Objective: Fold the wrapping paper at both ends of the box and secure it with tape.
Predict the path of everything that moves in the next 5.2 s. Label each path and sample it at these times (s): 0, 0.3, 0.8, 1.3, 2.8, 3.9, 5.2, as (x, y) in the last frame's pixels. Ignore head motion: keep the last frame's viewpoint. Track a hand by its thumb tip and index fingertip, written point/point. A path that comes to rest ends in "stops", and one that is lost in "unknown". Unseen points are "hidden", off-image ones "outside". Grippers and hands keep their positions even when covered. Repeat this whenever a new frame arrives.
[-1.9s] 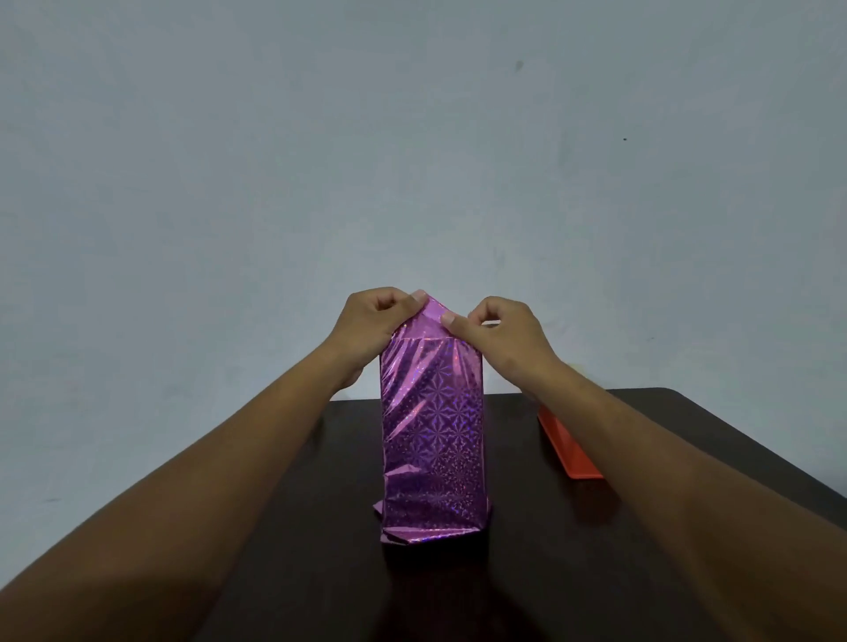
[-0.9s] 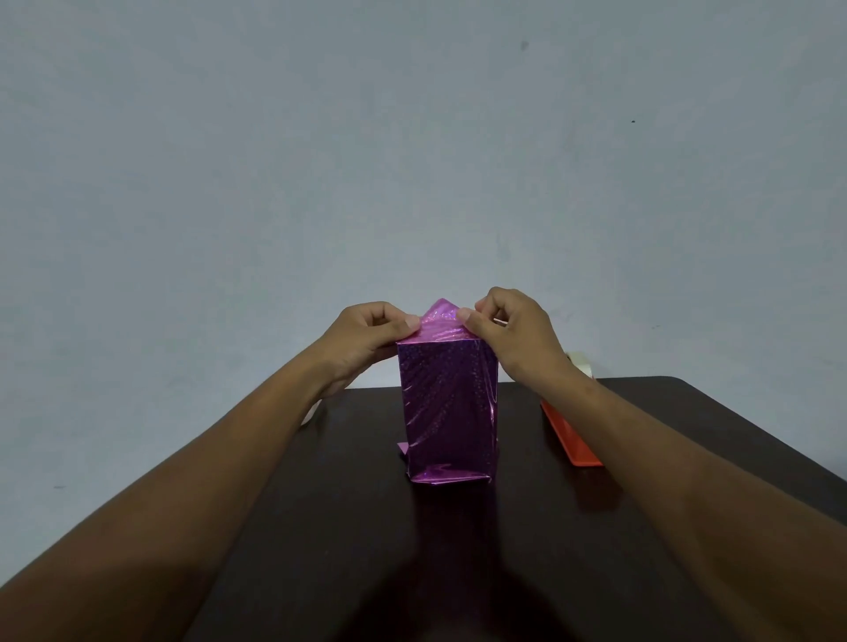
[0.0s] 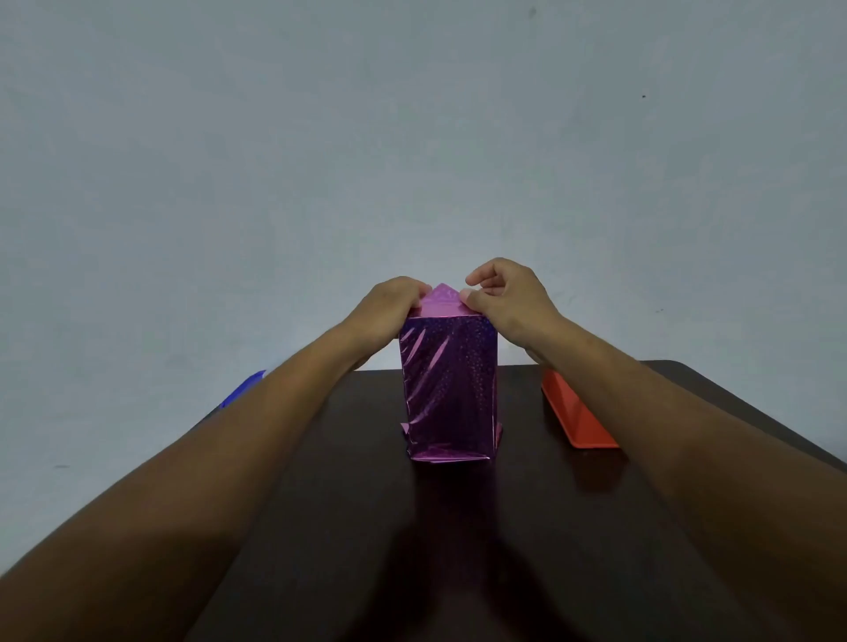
left hand: (419, 294)/(429, 305) (455, 294)/(439, 309) (454, 294)/(440, 313) (453, 300)/(437, 314) (454, 298)/(438, 310) (429, 264)/(434, 289) (417, 298)/(437, 261)
right hand: (461, 290)/(467, 283) (473, 295)/(465, 285) (465, 292)/(467, 282) (494, 290)/(487, 288) (596, 386)/(604, 392) (448, 292)/(485, 260) (457, 271)/(438, 200)

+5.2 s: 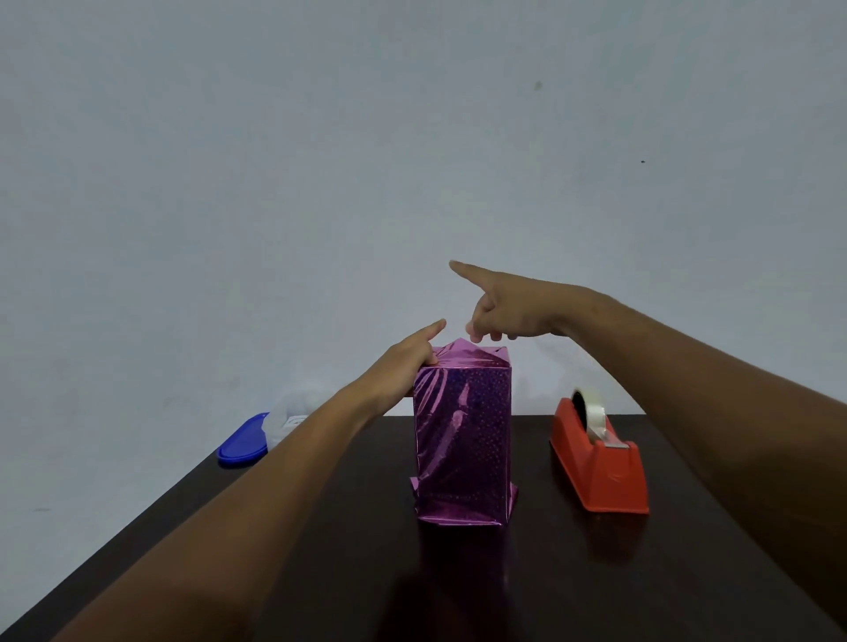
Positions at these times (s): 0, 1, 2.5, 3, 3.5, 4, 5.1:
box wrapped in shiny purple paper: (463, 437) (464, 437) (465, 375) (470, 392) (470, 405) (469, 407) (475, 418)
left hand: (429, 354)/(448, 317) (430, 348)/(458, 341) (367, 350)/(373, 363) (429, 367)/(426, 365) (430, 355)/(431, 326) (421, 353)/(423, 344) (432, 361)/(428, 358)
right hand: (469, 329)/(451, 260) (472, 342)/(508, 349) (468, 404)/(497, 365) (498, 406)/(496, 375) (517, 368)/(511, 364) (538, 335)/(520, 326) (506, 367)/(515, 357)

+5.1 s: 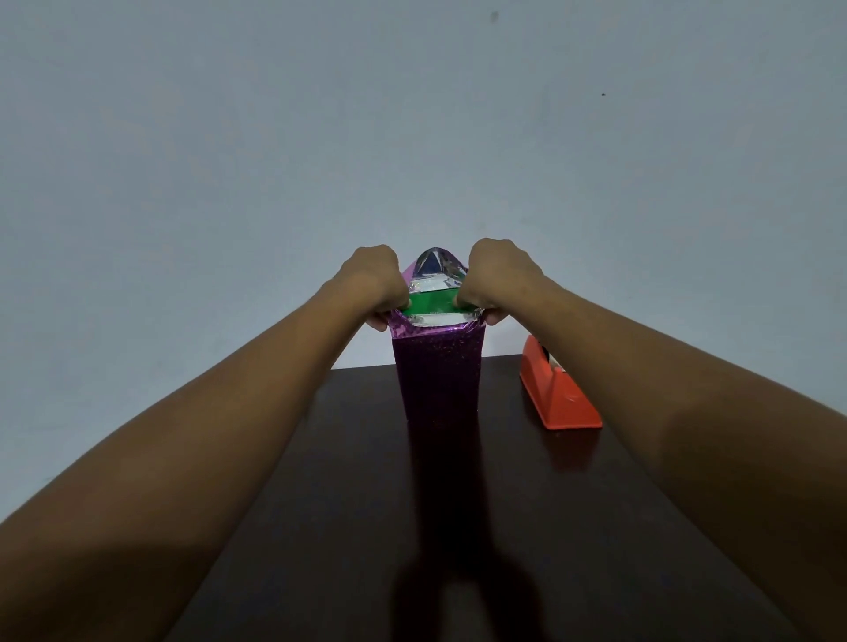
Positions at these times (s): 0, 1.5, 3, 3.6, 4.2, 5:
left hand: (397, 302)/(393, 300) (389, 263)/(390, 256) (404, 302)/(410, 289) (432, 320)/(425, 285) (434, 323)/(429, 284) (429, 333)/(425, 285)
right hand: (466, 302)/(474, 292) (448, 272)/(474, 283) (427, 305)/(443, 292) (420, 306)/(450, 279) (423, 293)/(457, 274) (551, 364)/(572, 368)

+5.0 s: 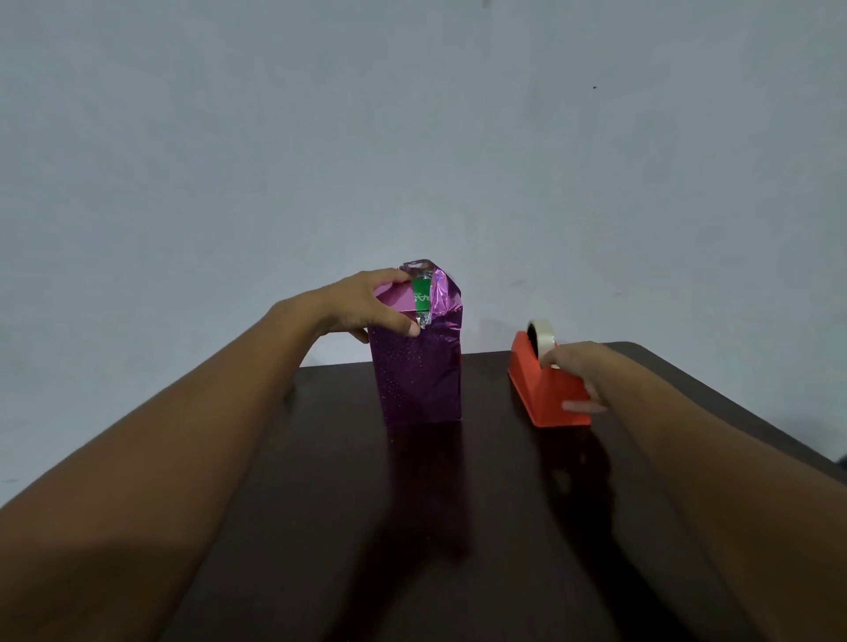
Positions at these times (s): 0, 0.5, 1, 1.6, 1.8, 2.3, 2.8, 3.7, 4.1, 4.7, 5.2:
box wrapped in shiny purple paper: (420, 355) (431, 358) (434, 359) (434, 358) (435, 358) (434, 359) (433, 360) (433, 357) (434, 351) stops
left hand: (417, 330)/(412, 281) (427, 337)/(426, 285) (427, 334)/(426, 284) (428, 334)/(424, 287) (430, 336)/(427, 288) (430, 336)/(424, 284) (430, 336)/(427, 289) (429, 335)/(430, 286) (475, 234)/(446, 280) (358, 217)/(378, 214) (400, 286)/(395, 290)
right hand: (540, 363)/(561, 366) (545, 348)/(566, 361) (569, 383)/(561, 394) (568, 381)/(562, 395) (569, 382)/(565, 396) (531, 308)/(528, 323) (406, 283)/(426, 291) (435, 290)/(469, 243) (439, 347)/(453, 293) (442, 346)/(461, 296) (443, 346)/(460, 294)

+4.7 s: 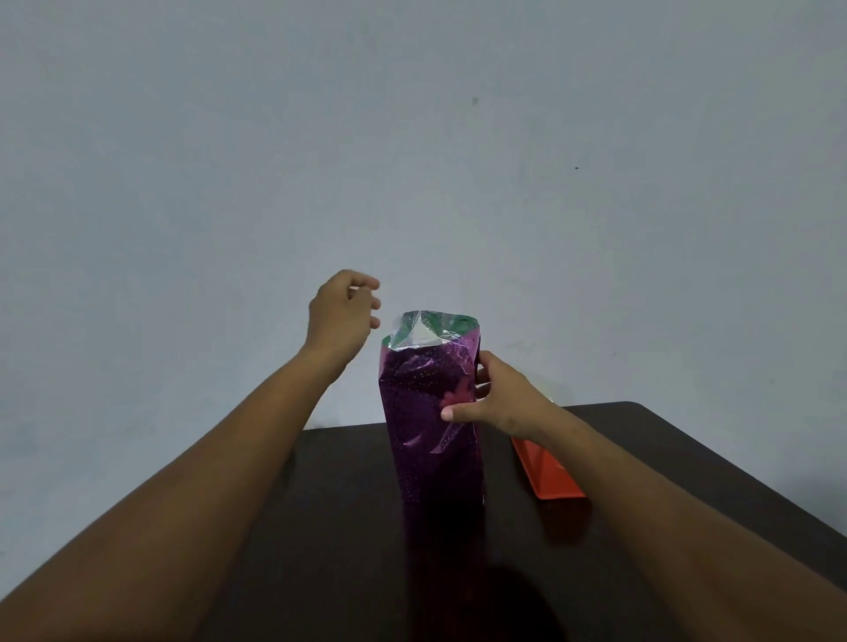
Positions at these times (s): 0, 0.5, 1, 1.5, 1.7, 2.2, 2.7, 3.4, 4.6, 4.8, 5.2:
left hand: (358, 291)/(377, 287) (397, 354)/(392, 357) (418, 355)/(410, 370) (433, 330)/(417, 364) (399, 328)/(411, 363) (421, 339)/(406, 346) (444, 324)/(452, 322) (394, 362)/(400, 365) (425, 349)/(453, 334) (425, 353)/(446, 344) (448, 354)/(454, 349)
right hand: (439, 414)/(457, 361) (440, 414)/(456, 359) (438, 413)/(454, 355) (438, 414)/(453, 357) (428, 403)/(447, 346) (421, 403)/(437, 346) (428, 402)/(444, 343) (430, 400)/(445, 334) (437, 394)/(441, 343) (442, 398)/(443, 353) (466, 401)/(454, 372)

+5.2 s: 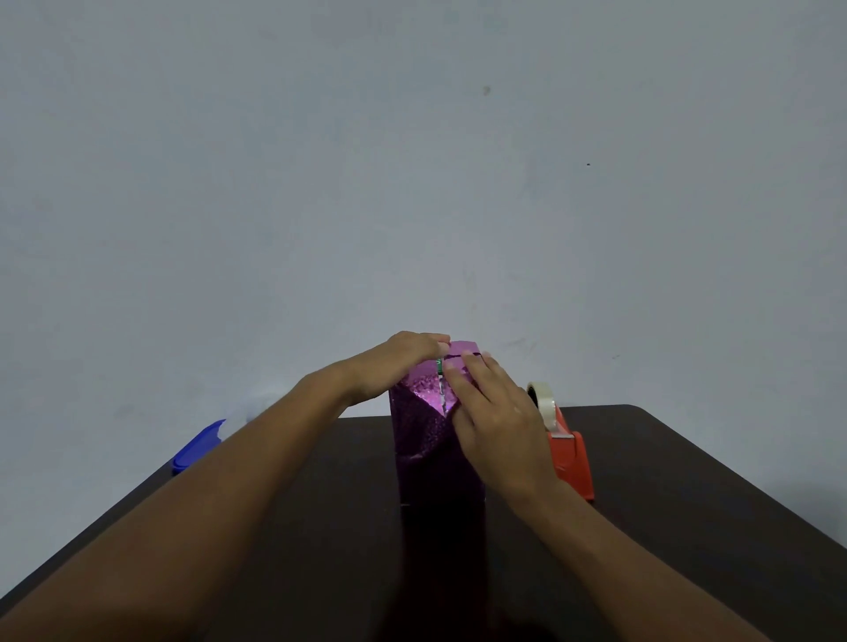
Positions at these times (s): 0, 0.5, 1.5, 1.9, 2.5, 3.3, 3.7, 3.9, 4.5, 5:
box wrapped in shiny purple paper: (434, 428) (439, 427) (437, 424) (437, 424) (438, 427) (437, 428) (439, 422) (437, 420) (448, 419) (424, 414)
left hand: (451, 348)/(456, 344) (448, 391)/(444, 342) (447, 390)/(443, 339) (443, 389)/(442, 341) (447, 395)/(438, 346) (450, 392)/(441, 354) (450, 372)/(437, 314) (442, 418)/(439, 334) (397, 316)/(396, 339) (421, 380)/(379, 308)
right hand: (467, 398)/(455, 367) (534, 389)/(546, 383) (558, 428)/(559, 443) (566, 462)/(564, 473) (447, 322)/(436, 319) (420, 356)/(443, 325) (434, 344)/(454, 371) (440, 325)/(445, 363) (486, 325)/(478, 367) (457, 345)/(471, 322)

